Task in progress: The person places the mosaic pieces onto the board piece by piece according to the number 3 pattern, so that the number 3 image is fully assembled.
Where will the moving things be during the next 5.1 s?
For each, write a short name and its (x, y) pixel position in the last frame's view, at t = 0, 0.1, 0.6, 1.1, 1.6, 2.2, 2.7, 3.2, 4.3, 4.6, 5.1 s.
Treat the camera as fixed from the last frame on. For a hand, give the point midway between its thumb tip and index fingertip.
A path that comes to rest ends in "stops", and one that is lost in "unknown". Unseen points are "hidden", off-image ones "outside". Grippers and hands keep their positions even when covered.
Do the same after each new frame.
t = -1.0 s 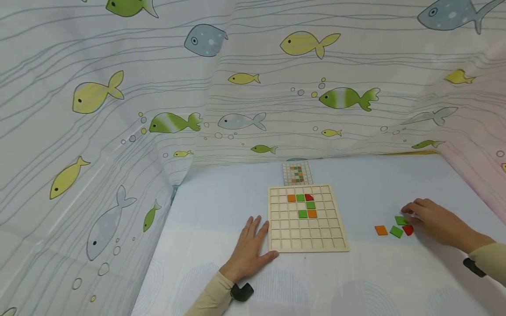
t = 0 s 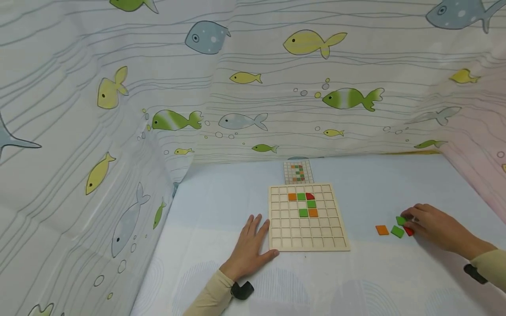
green square mosaic tile: (401, 220) (401, 220) (398, 220) (394, 220) (393, 219) (389, 213) (371, 204) (351, 203) (320, 222) (317, 222) (315, 222)
right hand: (402, 225) (401, 225) (396, 225) (393, 225) (392, 223) (389, 216) (372, 208) (351, 207) (316, 224) (314, 226) (311, 228)

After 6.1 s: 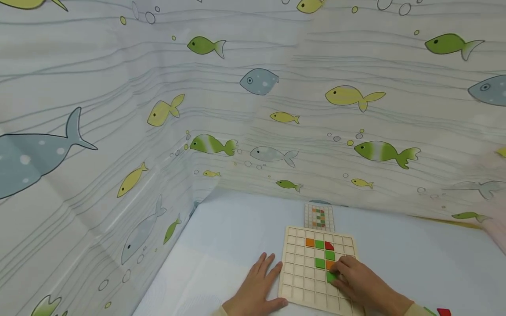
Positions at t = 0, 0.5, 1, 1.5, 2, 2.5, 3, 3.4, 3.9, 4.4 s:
right hand: (327, 280) (328, 280) (329, 281) (354, 275) (404, 292) outside stops

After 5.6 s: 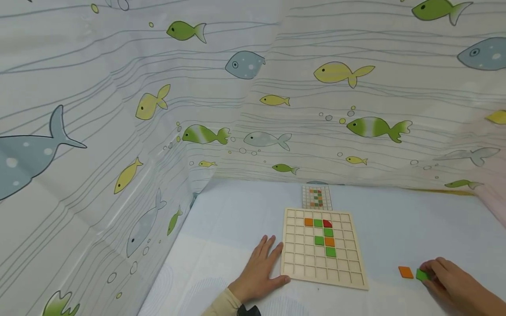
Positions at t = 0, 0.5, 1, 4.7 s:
right hand: (416, 280) (419, 279) (417, 279) (441, 286)

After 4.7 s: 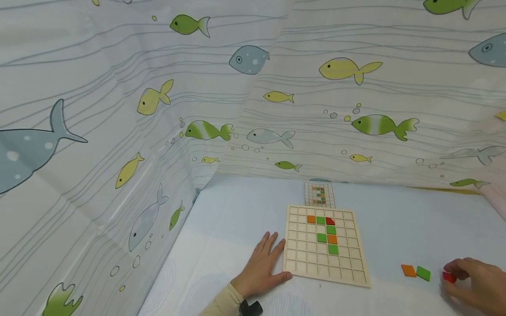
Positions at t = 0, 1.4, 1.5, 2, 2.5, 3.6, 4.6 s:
red quarter-circle mosaic tile: (449, 276) (362, 248) (357, 251) (340, 253) (333, 257) stops
right hand: (444, 285) (354, 252) (350, 253) (333, 257) (325, 261) stops

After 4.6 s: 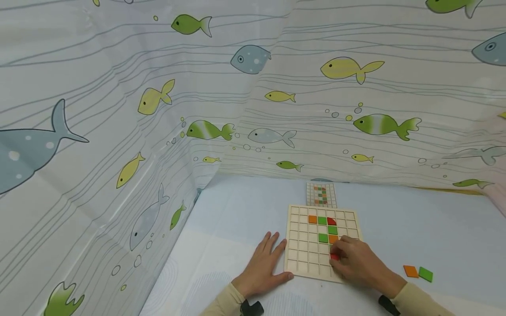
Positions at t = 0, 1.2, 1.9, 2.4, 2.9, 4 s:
right hand: (326, 261) (380, 257) (426, 279) stops

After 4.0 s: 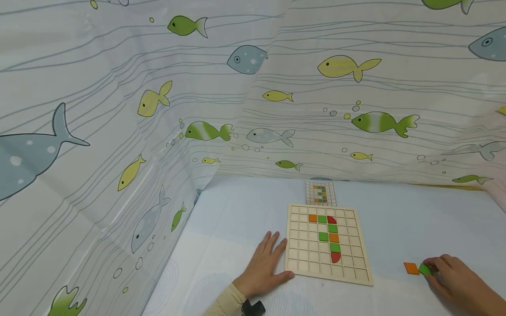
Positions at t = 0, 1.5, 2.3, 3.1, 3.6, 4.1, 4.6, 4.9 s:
green square mosaic tile: (425, 269) (413, 261) (374, 249) (340, 251) (330, 258) (326, 259) stops
right hand: (424, 274) (413, 267) (373, 254) (338, 255) (325, 261) stops

